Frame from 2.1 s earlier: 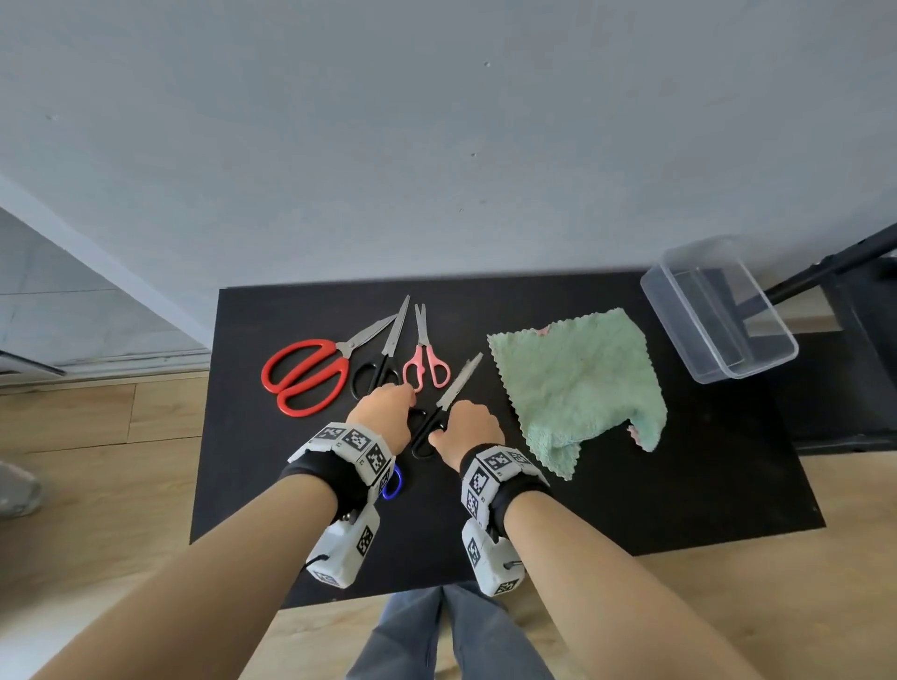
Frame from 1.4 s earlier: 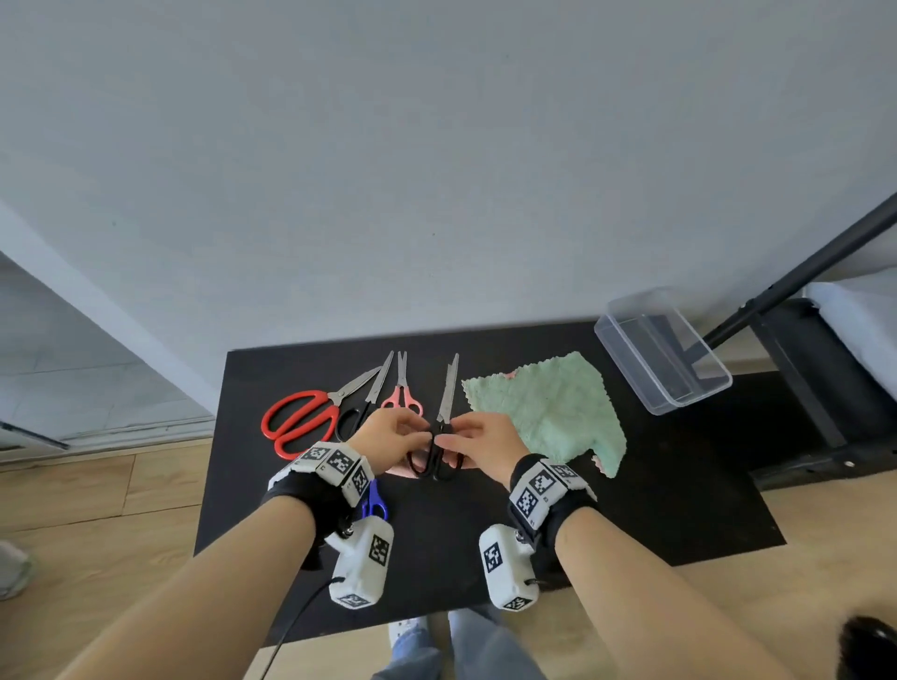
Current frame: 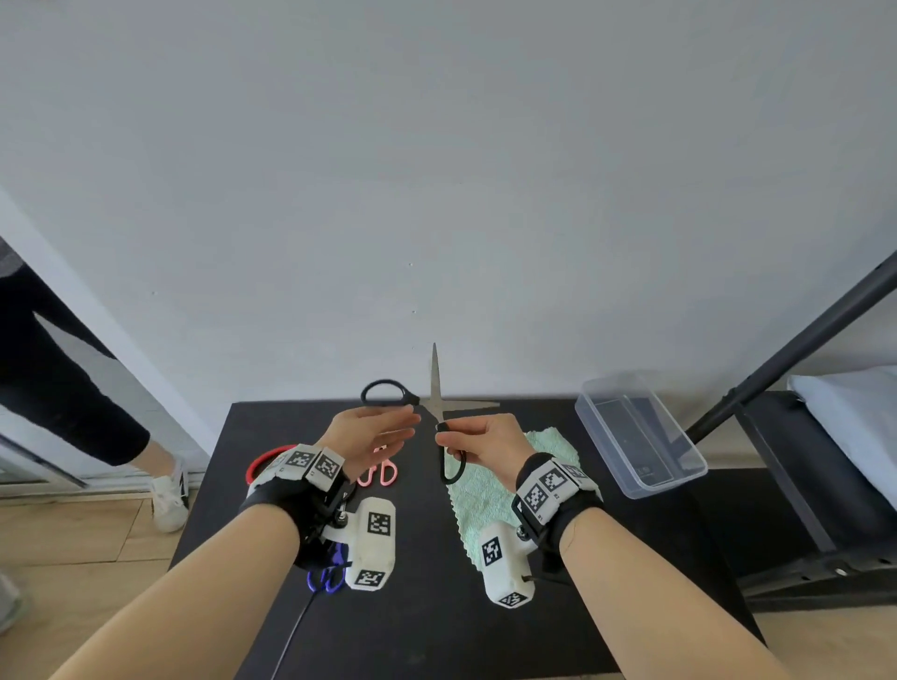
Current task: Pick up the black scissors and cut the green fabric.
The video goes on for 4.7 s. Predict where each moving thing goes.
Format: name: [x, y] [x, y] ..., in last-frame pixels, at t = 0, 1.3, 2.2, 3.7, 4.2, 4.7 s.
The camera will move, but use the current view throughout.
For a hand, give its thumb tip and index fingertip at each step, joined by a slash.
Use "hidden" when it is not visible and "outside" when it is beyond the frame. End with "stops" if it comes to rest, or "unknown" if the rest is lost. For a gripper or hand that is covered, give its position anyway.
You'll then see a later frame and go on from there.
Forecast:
black-handled scissors: [436, 407] [401, 513] [427, 451] [418, 416] [432, 418] [436, 416]
green and pink fabric: [493, 491] [512, 486] [485, 509] [469, 484] stops
left hand: [411, 409]/[413, 411] [401, 506]/[404, 503] [427, 450]/[424, 454] [414, 412]/[410, 408] [432, 417]/[428, 412] [434, 417]/[429, 412]
right hand: [437, 441]/[437, 429] [489, 563]/[492, 558] [454, 445]/[462, 446] [467, 442]/[467, 443] [443, 427]/[442, 426] [447, 428]/[447, 429]

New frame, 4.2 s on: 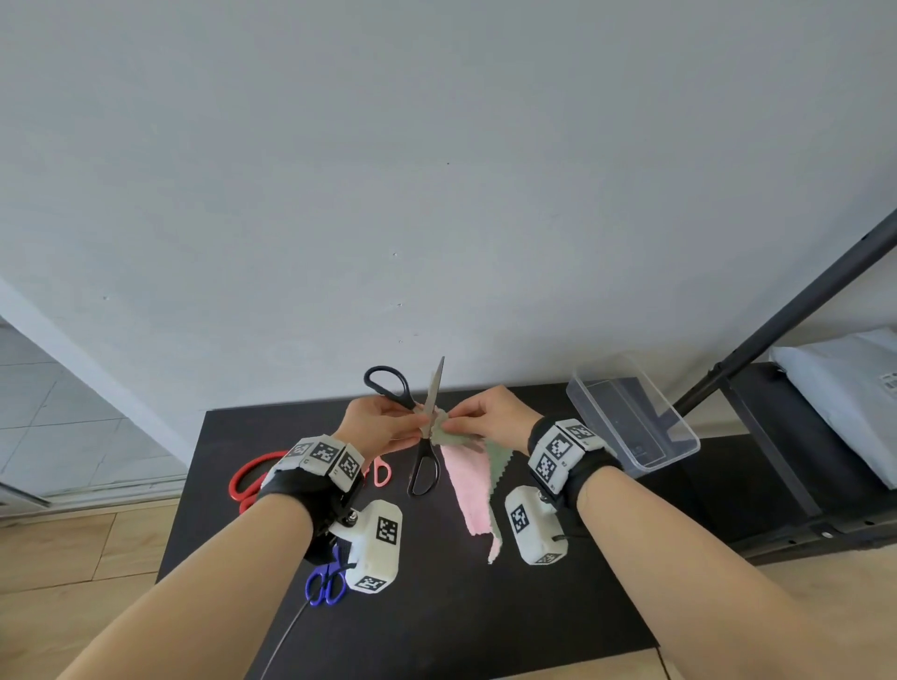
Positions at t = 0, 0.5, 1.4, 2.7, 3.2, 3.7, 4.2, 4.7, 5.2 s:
black-handled scissors: [428, 418] [432, 415] [402, 405] [422, 403] [408, 396] [427, 401] [408, 397] [416, 398] [420, 399]
green and pink fabric: [474, 480] [476, 483] [481, 468] [450, 462] [462, 441] [431, 451] [450, 439] [446, 441] [425, 457]
left hand: [428, 416]/[423, 411] [430, 416]/[424, 411] [398, 402]/[392, 400] [417, 402]/[416, 405] [404, 398]/[399, 399] [424, 402]/[426, 403] [404, 397]/[400, 397] [414, 399]/[408, 401] [423, 403]/[421, 398]
right hand: [441, 426]/[439, 425] [444, 427]/[444, 427] [484, 414]/[484, 419] [459, 394]/[455, 400] [464, 401]/[458, 401] [435, 403]/[432, 404] [463, 391]/[461, 398] [439, 389]/[436, 385] [419, 392]/[418, 393]

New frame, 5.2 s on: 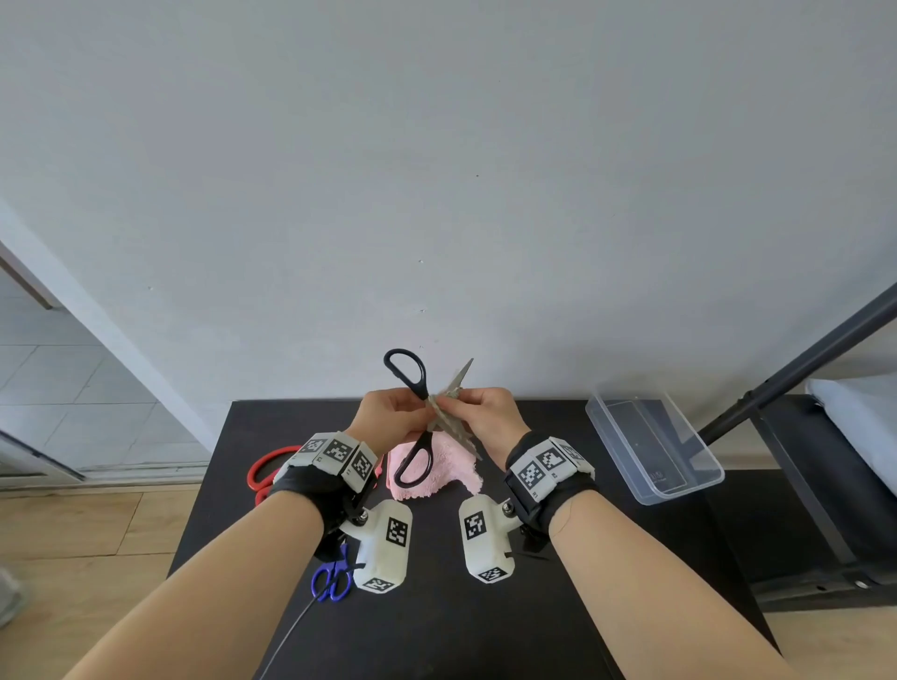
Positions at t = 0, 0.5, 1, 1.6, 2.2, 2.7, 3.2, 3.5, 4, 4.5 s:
black-handled scissors: [435, 407] [438, 404] [436, 415] [432, 441] [430, 444] [428, 441] [396, 443] [417, 441] [427, 447] [425, 448]
green and pink fabric: [436, 464] [442, 451] [452, 436] [462, 422] [458, 457] [449, 458] [473, 454] [458, 458] [438, 478] [452, 475]
left hand: [438, 411]/[436, 406] [439, 407]/[438, 403] [434, 415]/[432, 414] [436, 437]/[430, 438] [430, 436]/[421, 431] [430, 437]/[425, 435] [400, 440]/[399, 439] [419, 437]/[418, 439] [430, 438]/[425, 440] [426, 443]/[425, 446]
right hand: [434, 399]/[433, 400] [450, 389]/[446, 390] [465, 379]/[460, 384] [446, 396]/[449, 399] [436, 435]/[441, 424] [455, 435]/[460, 434] [501, 419]/[514, 426] [451, 419]/[458, 421] [435, 441]/[435, 437] [468, 438]/[471, 441]

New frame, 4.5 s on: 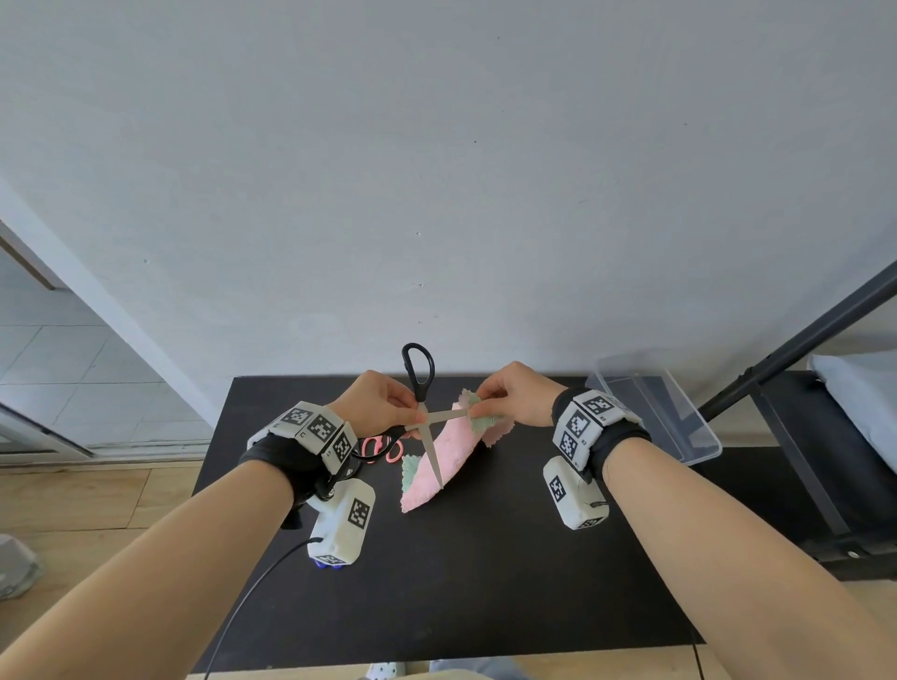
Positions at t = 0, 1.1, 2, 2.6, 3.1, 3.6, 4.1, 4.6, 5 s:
black-handled scissors: [423, 421] [424, 382] [396, 390] [390, 374] [400, 371] [413, 379] [433, 381] [439, 372] [430, 374]
green and pink fabric: [451, 447] [417, 432] [463, 381] [461, 391] [450, 397] [416, 414] [412, 421] [423, 399] [457, 386]
left hand: [425, 416]/[424, 419] [424, 384]/[418, 385] [397, 383]/[394, 382] [385, 376]/[391, 376] [406, 373]/[385, 368] [416, 387]/[408, 382] [427, 388]/[422, 393] [419, 381]/[421, 377] [411, 381]/[413, 380]
right hand: [467, 412]/[470, 414] [431, 379]/[433, 373] [489, 345]/[484, 342] [487, 353]/[483, 350] [478, 354]/[471, 352] [436, 372]/[434, 365] [436, 367]/[431, 369] [450, 354]/[444, 359] [479, 342]/[479, 349]

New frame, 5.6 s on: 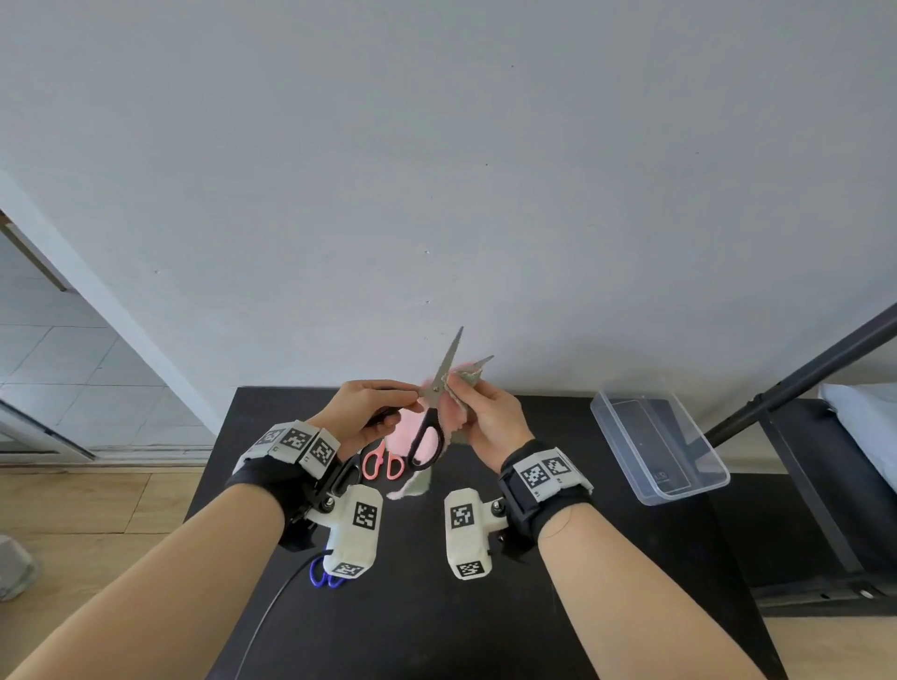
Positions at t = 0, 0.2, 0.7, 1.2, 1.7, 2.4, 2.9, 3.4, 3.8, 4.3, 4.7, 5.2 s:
black-handled scissors: [436, 391] [437, 386] [429, 376] [429, 382] [404, 392] [409, 426] [410, 419] [392, 412] [419, 422] [419, 420] [415, 421] [392, 413]
green and pink fabric: [419, 430] [425, 427] [435, 420] [439, 425] [479, 429] [436, 460] [443, 463] [484, 432] [427, 462] [435, 469] [440, 470] [453, 451]
left hand: [411, 401]/[419, 396] [407, 396]/[411, 387] [427, 384]/[430, 389] [424, 385]/[420, 393] [401, 392]/[400, 405] [415, 426]/[407, 434] [413, 421]/[408, 429] [392, 408]/[392, 418] [420, 424]/[418, 433] [423, 421]/[421, 431] [416, 422]/[413, 429] [392, 415]/[392, 414]
right hand: [449, 382]/[446, 386] [448, 380]/[444, 377] [437, 371]/[434, 372] [446, 379]/[443, 384] [507, 380]/[505, 383] [421, 421]/[435, 429] [422, 427]/[423, 423] [484, 388]/[509, 401] [432, 394]/[437, 402] [429, 425]/[432, 424] [447, 420]/[449, 424] [475, 404]/[476, 409]

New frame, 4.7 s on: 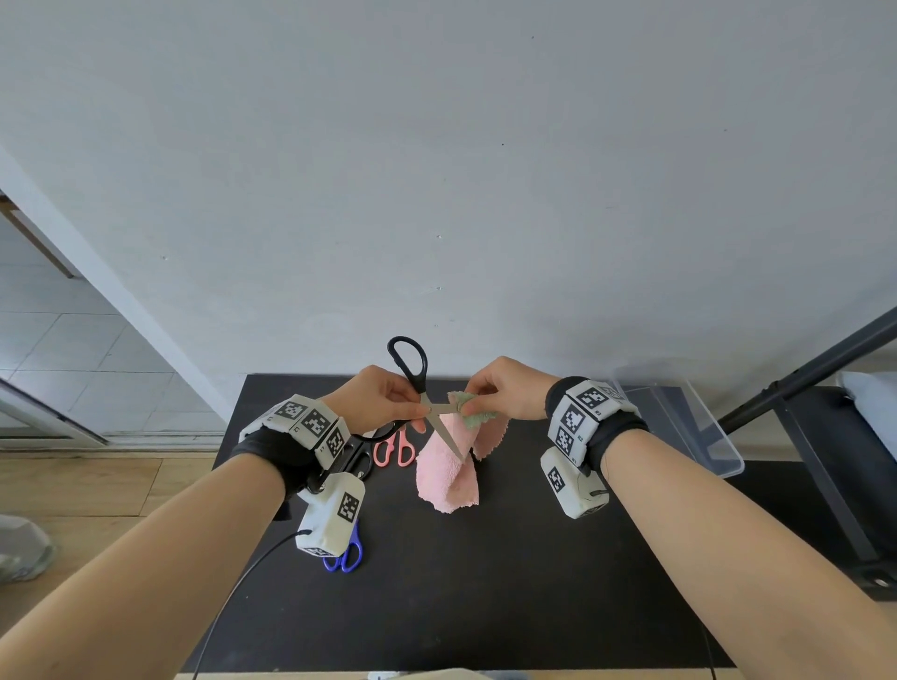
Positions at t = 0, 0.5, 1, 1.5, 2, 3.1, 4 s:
black-handled scissors: [428, 408] [404, 400] [422, 377] [428, 379] [420, 385] [431, 383] [391, 408]
green and pink fabric: [453, 457] [465, 438] [431, 424] [425, 427] [443, 407] [437, 423] [456, 418]
left hand: [429, 410]/[426, 416] [405, 402]/[404, 401] [421, 379]/[415, 385] [429, 379]/[419, 385] [420, 389]/[414, 392] [430, 387]/[426, 391] [389, 412]/[389, 415]
right hand: [460, 407]/[461, 411] [487, 391]/[488, 396] [448, 372]/[438, 375] [439, 370]/[433, 374] [462, 357]/[455, 362] [434, 376]/[430, 378] [478, 385]/[473, 390]

